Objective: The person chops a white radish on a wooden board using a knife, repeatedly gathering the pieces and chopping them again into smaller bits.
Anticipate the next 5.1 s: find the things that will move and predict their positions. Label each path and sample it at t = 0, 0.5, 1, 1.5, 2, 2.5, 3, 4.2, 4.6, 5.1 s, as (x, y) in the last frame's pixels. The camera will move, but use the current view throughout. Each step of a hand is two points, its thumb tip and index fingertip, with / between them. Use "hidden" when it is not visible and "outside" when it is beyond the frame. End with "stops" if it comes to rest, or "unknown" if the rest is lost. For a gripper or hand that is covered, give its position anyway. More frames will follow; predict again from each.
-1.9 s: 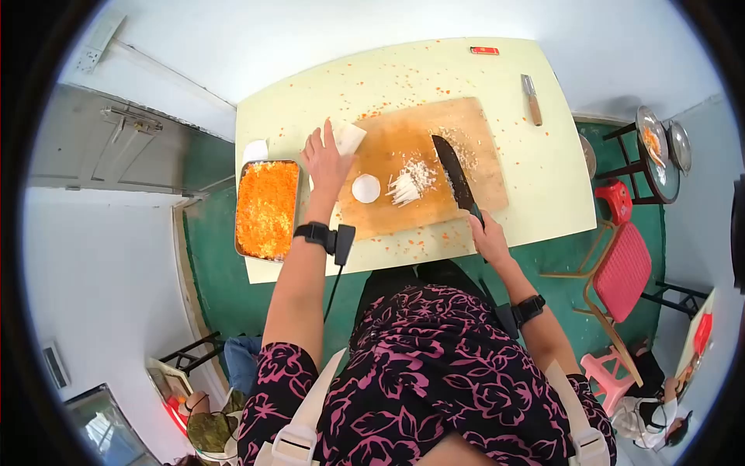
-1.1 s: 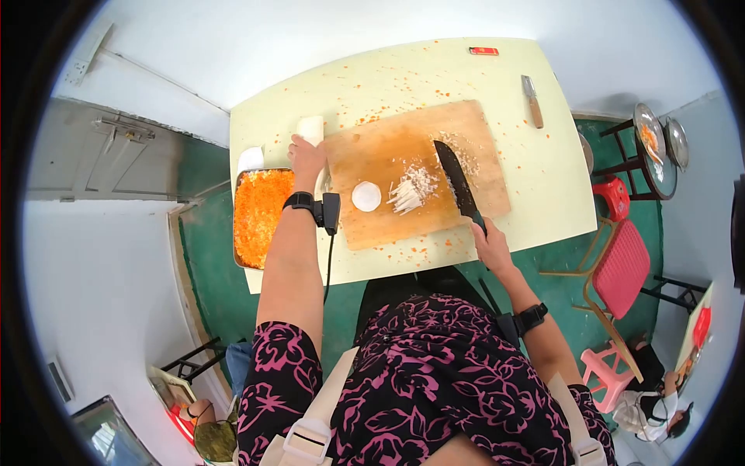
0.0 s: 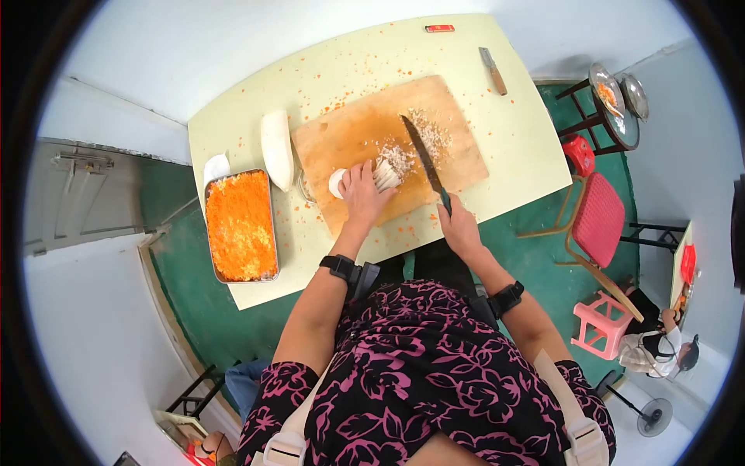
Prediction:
large black kitchen knife: (426, 161) (402, 169) (394, 159) (394, 159) (393, 160) (398, 157) (392, 167) (392, 155) (390, 161) (387, 168)
left hand: (389, 190)/(371, 165) (389, 188)/(384, 168) (389, 185)/(386, 173) stops
right hand: (439, 206)/(446, 196) (423, 208)/(429, 190) (419, 203)/(423, 179) (417, 201)/(420, 178) (416, 201)/(419, 178) (419, 197)/(423, 176) (417, 205)/(419, 183) (416, 197)/(420, 174) (416, 203)/(419, 181) (413, 204)/(416, 182)

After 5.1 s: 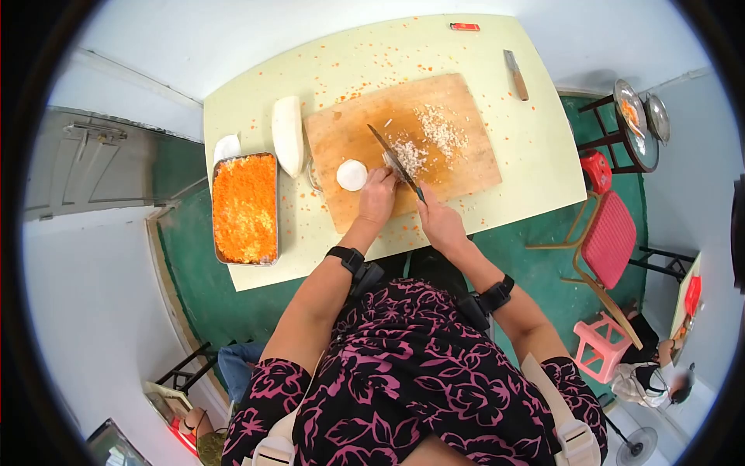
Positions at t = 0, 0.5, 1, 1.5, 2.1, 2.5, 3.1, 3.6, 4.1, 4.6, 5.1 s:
large black kitchen knife: (397, 163) (399, 158) (401, 155) (401, 155) (396, 163) (396, 157) (399, 161) (402, 160) (390, 155) (444, 136) (456, 158)
right hand: (419, 202)/(425, 180) (419, 201)/(425, 180) (421, 200)/(427, 178) (421, 198)/(427, 175) (419, 199)/(424, 176) (420, 196)/(423, 174) (423, 197)/(426, 174) (421, 200)/(427, 178) (421, 192)/(423, 171) (461, 182)/(465, 179) (473, 201)/(478, 197)

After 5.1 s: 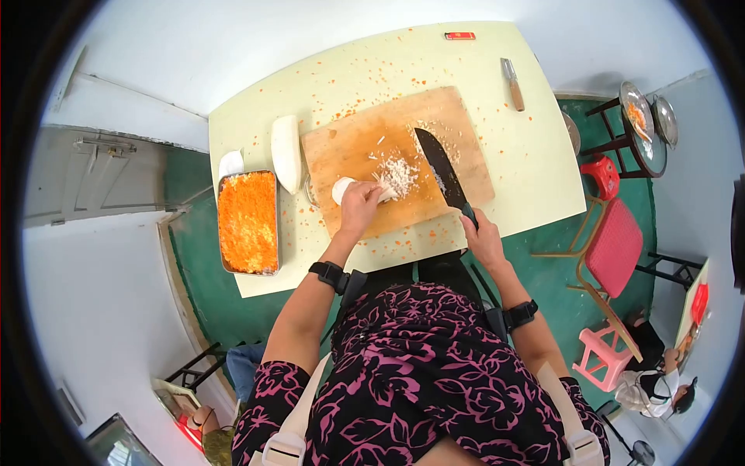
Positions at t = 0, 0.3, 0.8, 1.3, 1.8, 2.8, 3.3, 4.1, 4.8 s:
left hand: (378, 190)/(376, 187) (366, 177)/(364, 178) (380, 173)/(374, 176) (379, 172)/(378, 168) (381, 180)/(380, 175) (378, 190)/(381, 187) (374, 138)/(372, 135) (367, 157)/(367, 154) (368, 158)/(366, 160)
right hand: (462, 218)/(468, 213) (457, 217)/(462, 214) (456, 222)/(462, 218) (457, 224)/(463, 219) (456, 227)/(461, 223) (451, 228)/(456, 223) (456, 229)/(463, 224) (458, 228)/(464, 222) (453, 232)/(460, 227)

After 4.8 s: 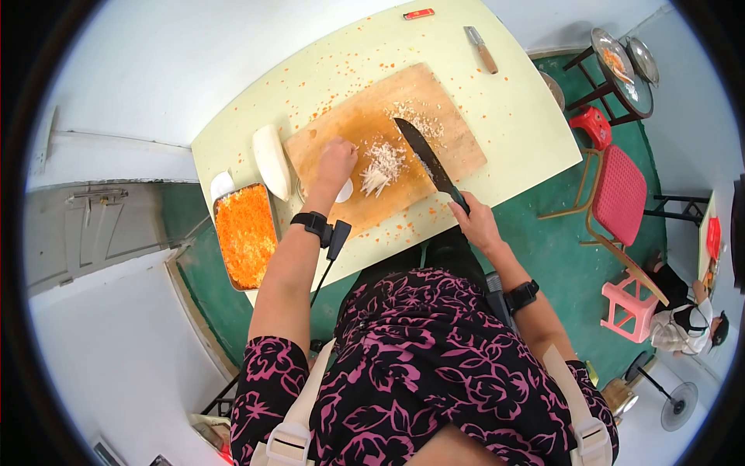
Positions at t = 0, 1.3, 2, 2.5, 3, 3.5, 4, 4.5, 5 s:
large black kitchen knife: (431, 163) (394, 175) (386, 179) (378, 169) (377, 166) (374, 165) (374, 170) (375, 159) (372, 167)
left hand: (352, 149)/(351, 152) (379, 187)/(366, 170) (377, 187)/(373, 181) stops
right hand: (451, 205)/(457, 198) (420, 211)/(426, 200) (413, 215)/(422, 204) (404, 210)/(414, 202) (403, 205)/(412, 196) stops

